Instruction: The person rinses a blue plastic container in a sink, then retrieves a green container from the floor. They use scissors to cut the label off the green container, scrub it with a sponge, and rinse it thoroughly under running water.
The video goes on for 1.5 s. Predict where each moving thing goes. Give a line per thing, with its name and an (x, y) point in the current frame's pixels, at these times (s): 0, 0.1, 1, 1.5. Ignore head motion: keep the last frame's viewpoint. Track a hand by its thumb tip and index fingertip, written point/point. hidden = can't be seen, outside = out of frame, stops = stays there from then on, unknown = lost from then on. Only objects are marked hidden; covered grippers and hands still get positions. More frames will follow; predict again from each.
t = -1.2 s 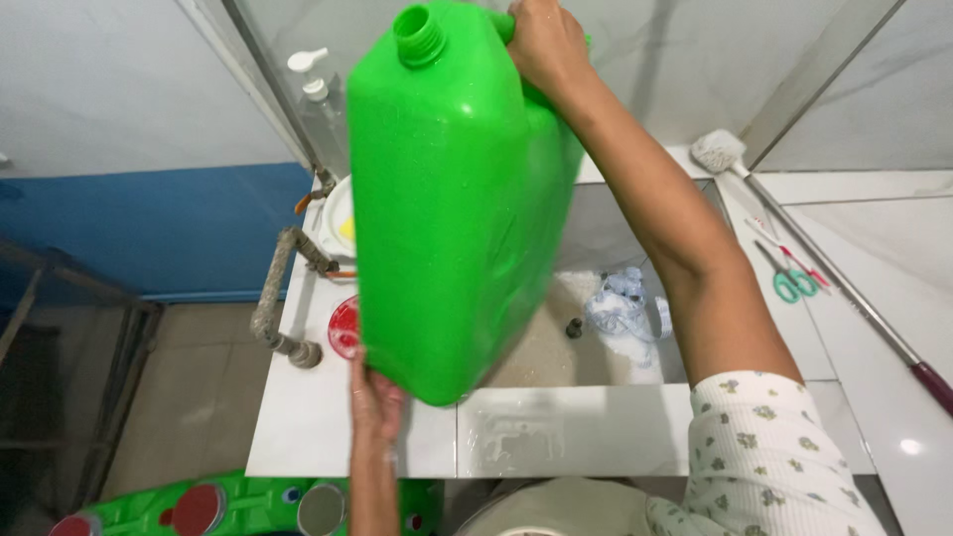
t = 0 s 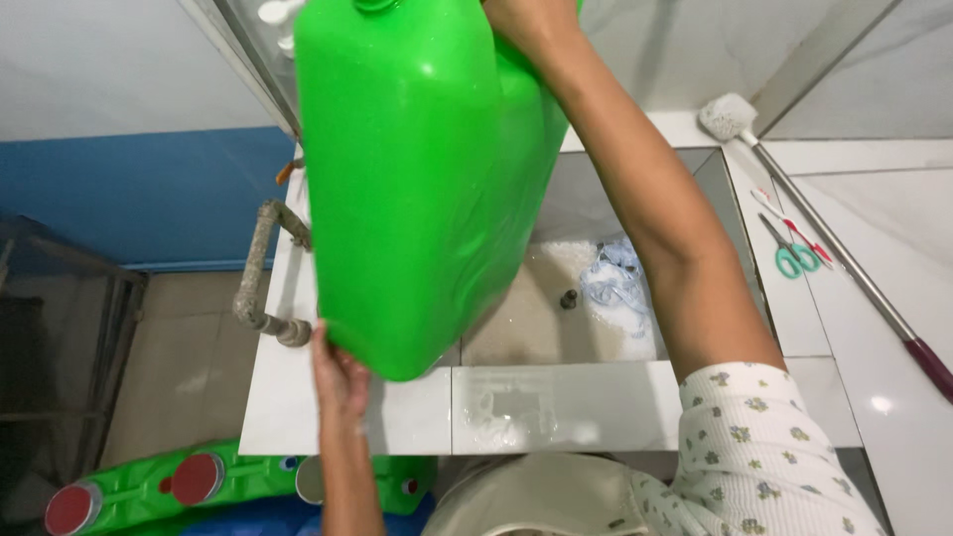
green plastic jerrycan: (424, 176) (446, 188) (607, 175) (557, 228)
left hand: (318, 328)/(337, 313) (346, 332)/(367, 319) (710, 153)/(701, 73) (491, 154)/(464, 137)

